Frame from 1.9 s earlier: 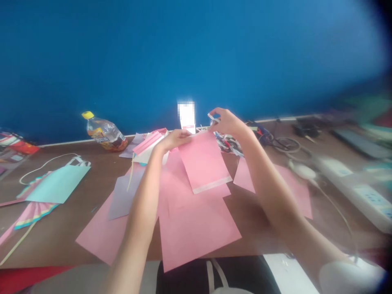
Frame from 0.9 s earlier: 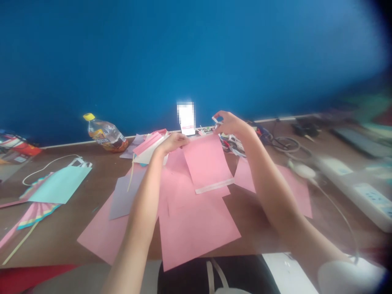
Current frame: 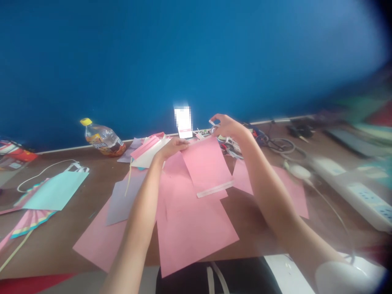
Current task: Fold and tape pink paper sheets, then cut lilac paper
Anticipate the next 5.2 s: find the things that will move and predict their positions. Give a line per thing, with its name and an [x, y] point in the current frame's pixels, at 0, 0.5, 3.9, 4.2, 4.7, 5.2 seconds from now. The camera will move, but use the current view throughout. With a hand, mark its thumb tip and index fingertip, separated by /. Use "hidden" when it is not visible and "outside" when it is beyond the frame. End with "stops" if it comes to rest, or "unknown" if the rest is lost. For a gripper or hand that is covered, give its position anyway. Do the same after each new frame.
small pink paper sheet with taped edge: [206, 166] [207, 162] [202, 162] stops
thin roll of white tape: [214, 125] [217, 125] [204, 130] [206, 143] stops
left hand: [189, 146]/[190, 146] [189, 144]/[189, 144] [190, 145]/[186, 148] [190, 145]/[186, 140] [189, 144]/[183, 142] [187, 141]/[188, 142]
right hand: [214, 136]/[210, 122] [213, 134]/[215, 122] [203, 129]/[196, 127] [196, 145]/[191, 143] [193, 143]/[186, 138] [192, 143]/[192, 142]

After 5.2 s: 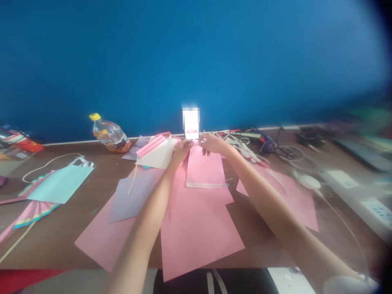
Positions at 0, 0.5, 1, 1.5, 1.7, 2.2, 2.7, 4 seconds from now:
thin roll of white tape: [211, 145] [209, 147] [207, 150] [207, 151] [207, 150] [206, 151] [206, 150] [218, 142]
right hand: [200, 145]/[200, 144] [200, 142]/[201, 143] [198, 143]/[200, 144] [198, 143]/[200, 145] [197, 143]/[200, 145] [196, 143]/[199, 146] [196, 143]/[199, 146] [210, 138]/[210, 137]

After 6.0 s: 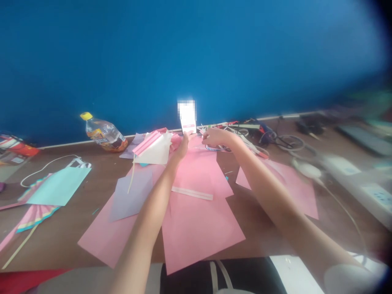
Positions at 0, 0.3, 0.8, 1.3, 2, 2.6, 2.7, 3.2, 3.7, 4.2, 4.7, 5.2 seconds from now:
thin roll of white tape: [213, 143] [220, 144] [226, 148] [230, 149] [230, 150] [231, 150] [232, 150] [230, 147] [214, 140] [215, 141] [212, 140] [205, 137]
left hand: [184, 131]/[195, 131] [196, 136]/[202, 135] [203, 142]/[204, 138] [204, 145]/[205, 139] [205, 146]/[205, 139] [200, 139]/[205, 138] [197, 136]/[204, 138] [209, 154]/[207, 143] [207, 155]/[205, 136] [196, 149]/[197, 132] [198, 157]/[193, 146] [199, 156]/[194, 145]
right hand: [205, 144]/[206, 146] [213, 148]/[214, 149] [217, 150]/[220, 152] [220, 151]/[223, 152] [221, 153]/[221, 152] [222, 152]/[222, 152] [222, 152]/[223, 152] [223, 149]/[222, 147] [204, 131]/[205, 135] [205, 131]/[206, 136] [204, 129]/[203, 135] [197, 125]/[199, 132]

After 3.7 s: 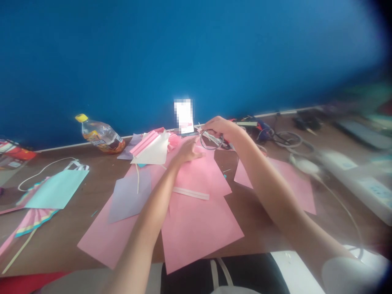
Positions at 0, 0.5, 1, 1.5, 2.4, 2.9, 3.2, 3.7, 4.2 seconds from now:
thin roll of white tape: [211, 139] [212, 140] [209, 138] [202, 136] [226, 138] [222, 139] [222, 137] [205, 138] [201, 137]
left hand: [205, 154]/[202, 134] [193, 148]/[194, 131] [196, 156]/[191, 145] [197, 155]/[192, 144] [193, 154]/[193, 144] [189, 155]/[195, 153] [197, 161]/[199, 153] stops
right hand: [201, 130]/[202, 133] [202, 130]/[203, 134] [201, 128]/[200, 134] [193, 124]/[196, 131] [216, 143]/[220, 141] [211, 134]/[214, 136] [211, 132]/[213, 134] [198, 125]/[200, 128] [195, 124]/[199, 128]

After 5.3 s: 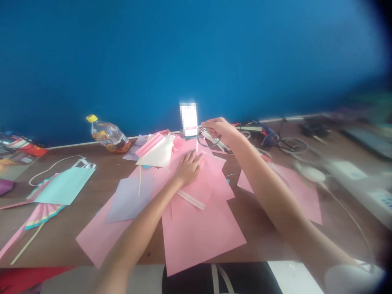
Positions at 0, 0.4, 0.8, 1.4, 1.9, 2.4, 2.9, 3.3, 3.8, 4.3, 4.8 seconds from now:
thin roll of white tape: [208, 137] [220, 136] [233, 142] [245, 155] [247, 161] [248, 159] [249, 162] [248, 163] stops
right hand: [200, 124]/[204, 128] [210, 129]/[214, 129] [220, 137]/[224, 136] [231, 154]/[234, 156] [231, 161]/[235, 163] [234, 157]/[236, 160] [233, 160]/[237, 163] [234, 163]/[237, 161] [234, 164]/[236, 160] stops

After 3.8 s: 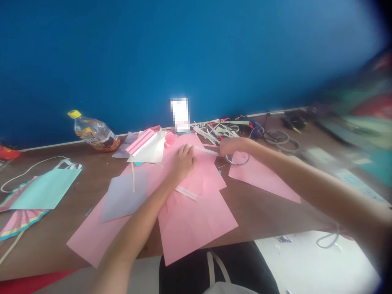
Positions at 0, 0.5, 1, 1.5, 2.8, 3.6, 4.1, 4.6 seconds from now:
small pink paper sheet with taped edge: [192, 172] [192, 172] [192, 172] [193, 171] [207, 162] [207, 158] [196, 159] [194, 159]
thin roll of white tape: [237, 155] [236, 155] [236, 155] [238, 152] [226, 129] [215, 130] [209, 129] [208, 129]
left hand: [193, 157]/[193, 147] [194, 158]/[195, 147] [199, 159]/[202, 147] [201, 154]/[196, 147] [199, 138]/[198, 141] [202, 128]/[203, 134] [195, 128]/[196, 134] [191, 128]/[191, 134]
right hand: [224, 156]/[226, 152] [223, 158]/[225, 154] [223, 158]/[225, 153] [225, 153]/[227, 151] [215, 128]/[213, 130] [206, 124]/[202, 127] [204, 125]/[197, 127] [197, 126]/[195, 130]

